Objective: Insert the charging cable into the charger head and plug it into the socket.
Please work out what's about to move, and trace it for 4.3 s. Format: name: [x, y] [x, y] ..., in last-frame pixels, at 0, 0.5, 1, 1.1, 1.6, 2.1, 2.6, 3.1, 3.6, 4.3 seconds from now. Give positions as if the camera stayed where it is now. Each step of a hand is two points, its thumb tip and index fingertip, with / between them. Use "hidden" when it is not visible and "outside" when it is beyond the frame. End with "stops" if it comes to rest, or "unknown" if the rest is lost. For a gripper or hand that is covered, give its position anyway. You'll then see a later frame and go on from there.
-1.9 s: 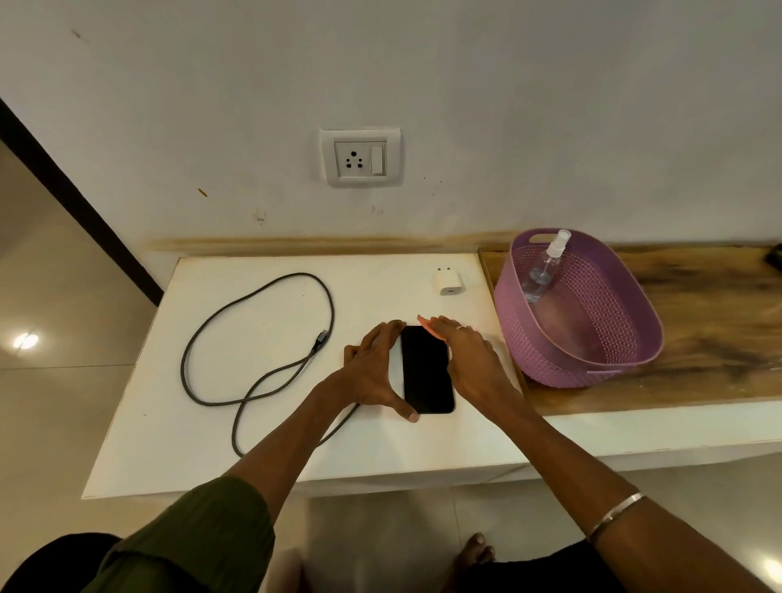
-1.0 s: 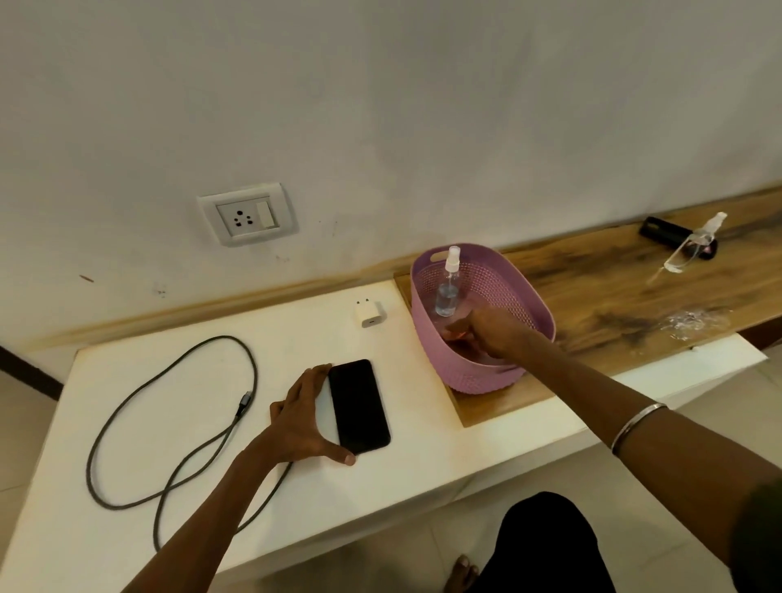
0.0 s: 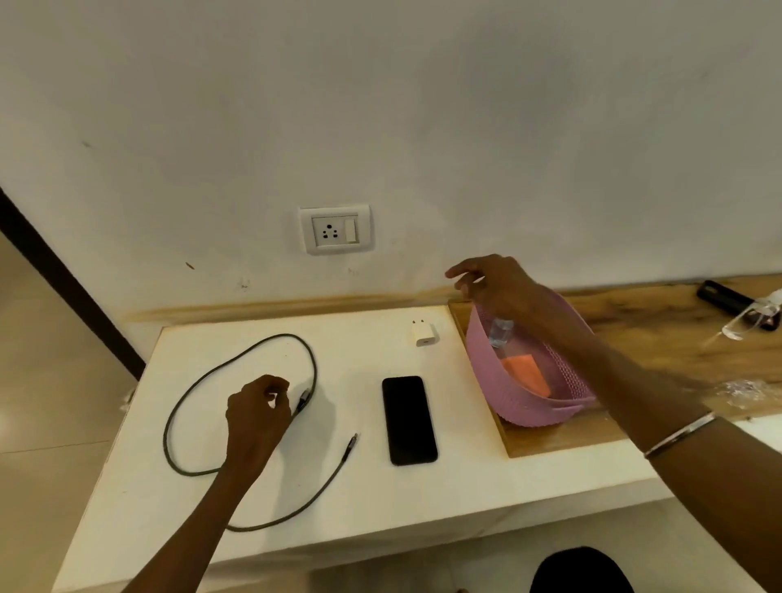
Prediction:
dark charging cable: [226, 363] [212, 369] [206, 364] [208, 362] [287, 409] [292, 400] [292, 405] [288, 410] stops
white charger head: [423, 333] [423, 333] [424, 341] [420, 339] [386, 317] [354, 266] [364, 282] [369, 279] [368, 286] [368, 297]
left hand: [284, 393]/[288, 391] [297, 408]/[295, 405] [272, 384]/[273, 379] [269, 375]/[271, 370] [262, 313]/[269, 308] [283, 277]/[292, 275] [294, 286]/[307, 285] [307, 288]/[318, 283] [321, 299]/[326, 294] [360, 301]/[354, 318]
right hand: [469, 291]/[446, 283] [433, 352]/[408, 333] [432, 355]/[416, 333] [424, 359]/[410, 333] [375, 338]/[367, 296] [342, 294]/[334, 238] [344, 308]/[349, 258] [352, 302]/[354, 257] [361, 306]/[355, 260] [382, 322]/[375, 275]

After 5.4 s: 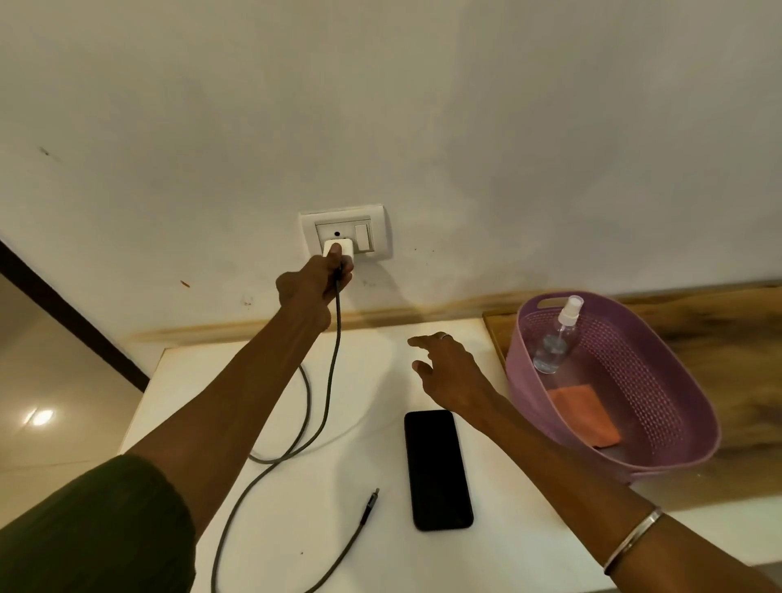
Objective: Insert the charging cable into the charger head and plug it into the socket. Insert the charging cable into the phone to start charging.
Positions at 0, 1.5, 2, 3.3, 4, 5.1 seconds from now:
black smartphone: [437, 470] [422, 468] [427, 480] [384, 389] [396, 401] [406, 400]
dark charging cable: [293, 452] [268, 468] [244, 488] [145, 460] [147, 465] [152, 460]
left hand: [342, 252]/[341, 269] [339, 528]/[345, 512] [324, 518]/[335, 510] [327, 489]/[334, 442] [335, 496]/[336, 448] [341, 492]/[342, 450]
right hand: [417, 361]/[409, 338] [399, 483]/[469, 429] [390, 494]/[413, 455] [434, 333]/[363, 331] [448, 342]/[381, 338] [455, 351]/[389, 344]

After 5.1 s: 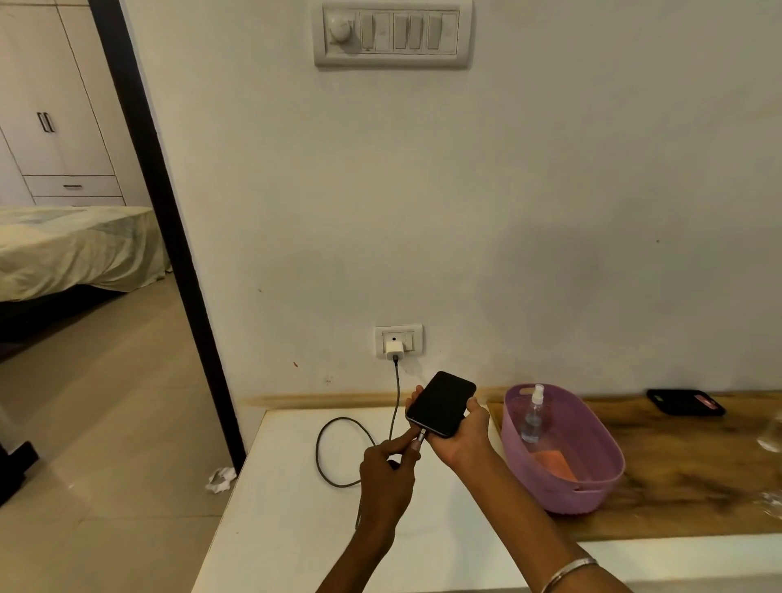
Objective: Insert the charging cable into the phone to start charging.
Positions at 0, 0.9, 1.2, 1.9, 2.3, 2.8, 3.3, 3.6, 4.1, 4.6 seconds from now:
black smartphone: [441, 403] [441, 407] [444, 403] [440, 404] [446, 412] [453, 468] [440, 478] [436, 472] [432, 475] [435, 484]
dark charging cable: [341, 418] [340, 419] [341, 420] [343, 417] [377, 465] [375, 470] stops
left hand: [415, 438]/[414, 424] [416, 442]/[414, 429] [420, 443]/[420, 436] [419, 453]/[424, 460] [431, 471]/[435, 482] [387, 560]/[391, 562] [389, 559]/[387, 556] [380, 552]/[385, 550] [362, 544]/[376, 547] [343, 511]/[364, 501]
right hand: [462, 390]/[430, 390] [461, 394]/[431, 392] [467, 388]/[435, 387] [463, 391]/[425, 387] [469, 397]/[436, 398] [459, 444]/[439, 459] [433, 462]/[442, 472] [419, 494]/[455, 469] [418, 490]/[452, 474] [435, 422]/[435, 394]

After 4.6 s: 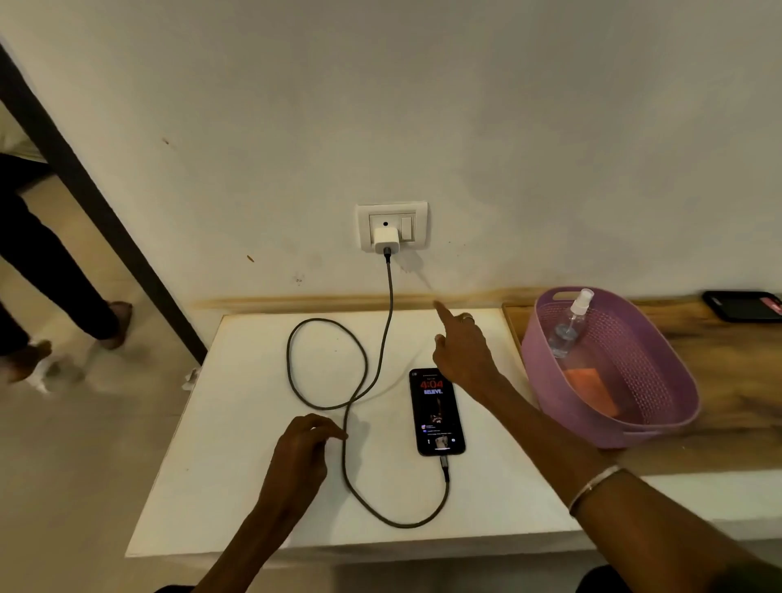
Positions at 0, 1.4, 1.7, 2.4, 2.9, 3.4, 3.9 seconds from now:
black smartphone: [436, 411] [436, 411] [436, 411] [436, 411] [433, 402] [423, 370] [420, 366]
dark charging cable: [352, 400] [352, 400] [352, 400] [359, 412] [366, 404] [376, 396] [381, 393]
left hand: [318, 448]/[344, 438] [338, 408]/[349, 386] [341, 438]/[346, 397] [344, 407]/[352, 393] [344, 403]/[358, 389] [356, 397]/[373, 375] [368, 381]/[376, 370]

